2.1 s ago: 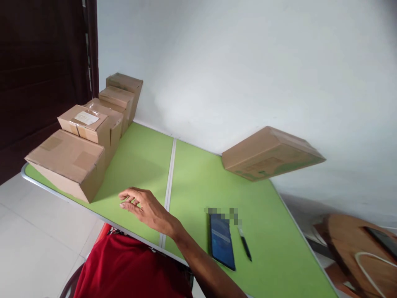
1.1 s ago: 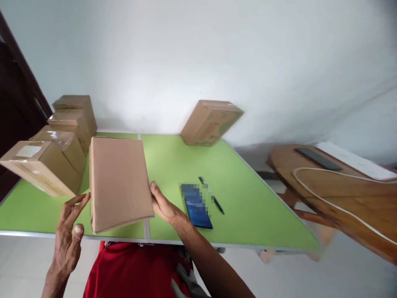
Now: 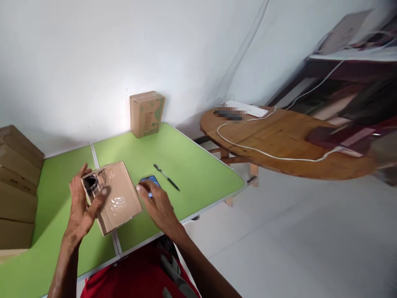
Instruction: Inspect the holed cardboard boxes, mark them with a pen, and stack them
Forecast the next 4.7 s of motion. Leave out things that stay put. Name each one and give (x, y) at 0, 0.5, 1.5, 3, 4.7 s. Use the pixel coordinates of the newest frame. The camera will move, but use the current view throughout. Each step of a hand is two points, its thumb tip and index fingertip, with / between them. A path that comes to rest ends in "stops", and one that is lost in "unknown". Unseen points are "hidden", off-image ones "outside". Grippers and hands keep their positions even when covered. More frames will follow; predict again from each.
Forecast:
wide cardboard box with a corner hole: (112, 197) (120, 190) (122, 190) (120, 192) hidden
black and clear pen: (167, 177) (167, 177) (166, 178) (154, 181) (162, 162)
left hand: (106, 187)/(88, 165) (114, 184)/(99, 158) (114, 187)/(102, 164) (116, 196)/(98, 165) unknown
right hand: (135, 184)/(134, 191) (126, 174)/(129, 161) (171, 182)/(171, 183) (132, 168)/(132, 160) (166, 169)/(165, 171)

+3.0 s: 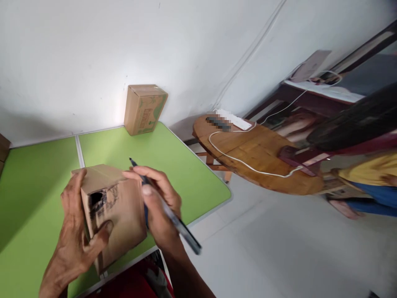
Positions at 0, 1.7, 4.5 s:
black and clear pen: (166, 209) (155, 166) (157, 180)
smartphone: (146, 215) (146, 215) (127, 255)
right hand: (137, 188)/(134, 173) (159, 174)/(158, 176) outside/(108, 227)

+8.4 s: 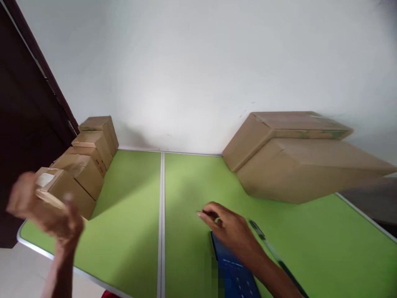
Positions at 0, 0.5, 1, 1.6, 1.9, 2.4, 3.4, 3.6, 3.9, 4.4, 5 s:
narrow cardboard box with white label and round hole: (65, 190) (85, 194) (118, 185) (151, 225) (165, 221) (194, 267) (224, 268) (217, 261) (208, 256) (201, 261) (192, 259)
black and clear pen: (277, 258) (277, 258) (277, 258) (277, 258) (277, 258) (277, 258) (277, 258) (277, 258) (279, 236) outside (293, 285)
left hand: (98, 189)/(70, 166) (61, 222)/(85, 209) unknown
right hand: (197, 211)/(205, 221) (107, 242)/(121, 200) (131, 214)/(143, 186) (214, 219)/(165, 197) (191, 256)/(197, 182) (192, 234)/(188, 194) (205, 247)/(205, 202) (247, 244)/(234, 202) (298, 260)/(295, 254) (337, 291)/(299, 270) (233, 255)/(222, 249)

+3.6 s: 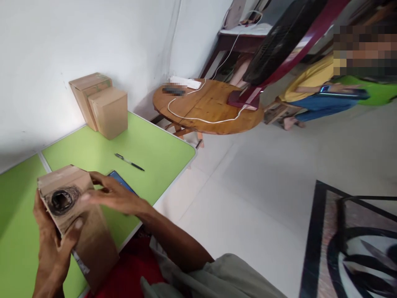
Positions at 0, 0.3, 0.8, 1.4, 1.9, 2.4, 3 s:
narrow cardboard box with white label and round hole: (79, 225) (84, 224) (79, 235) (73, 241) (75, 241) (62, 244) (63, 251)
black and clear pen: (130, 162) (129, 163) (122, 176) (97, 200) (86, 195) (128, 161) (129, 174)
left hand: (74, 214)/(38, 188) (84, 210)/(45, 187) (74, 217)/(36, 196) (70, 225)/(34, 205) (70, 227)/(29, 206) (55, 237)/(27, 218) (56, 244)/(25, 219)
right hand: (77, 200)/(77, 174) (135, 168)/(134, 166) (91, 191)/(95, 190) (53, 225)/(58, 224) (26, 230)/(38, 213) (130, 167)/(131, 169) (131, 181)/(134, 179)

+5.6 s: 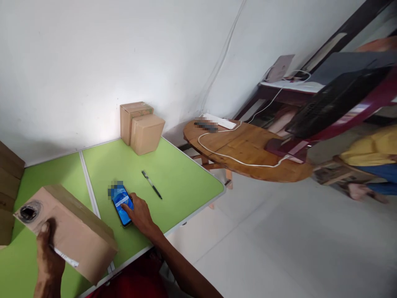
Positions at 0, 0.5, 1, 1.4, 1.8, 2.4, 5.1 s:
narrow cardboard box with white label and round hole: hidden (77, 232) (117, 171) (171, 133) (156, 130) (158, 138) (158, 138)
taped cardboard box with a torn corner: (6, 227) (6, 227) (6, 227) (6, 227) (6, 227) (6, 227) (70, 222)
right hand: (123, 204)/(125, 202) (101, 238)/(83, 206) (110, 188)/(129, 153) (153, 153)/(164, 151) (144, 155)/(151, 152) (115, 186)/(119, 184) (91, 216)/(90, 211)

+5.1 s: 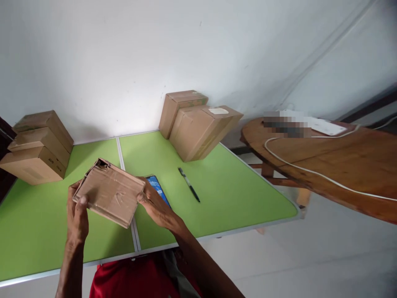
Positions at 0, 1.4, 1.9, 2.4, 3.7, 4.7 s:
taped cardboard box with a torn corner: (110, 193) (134, 201) hidden hidden (132, 205) (130, 207)
black and clear pen: (189, 185) (189, 185) (189, 185) (189, 178) (190, 201) (173, 179)
right hand: (134, 192)/(127, 189) (121, 195)/(125, 194) (153, 185)/(155, 185) (185, 182)/(190, 187) (151, 196)/(156, 204) (172, 189)/(174, 186)

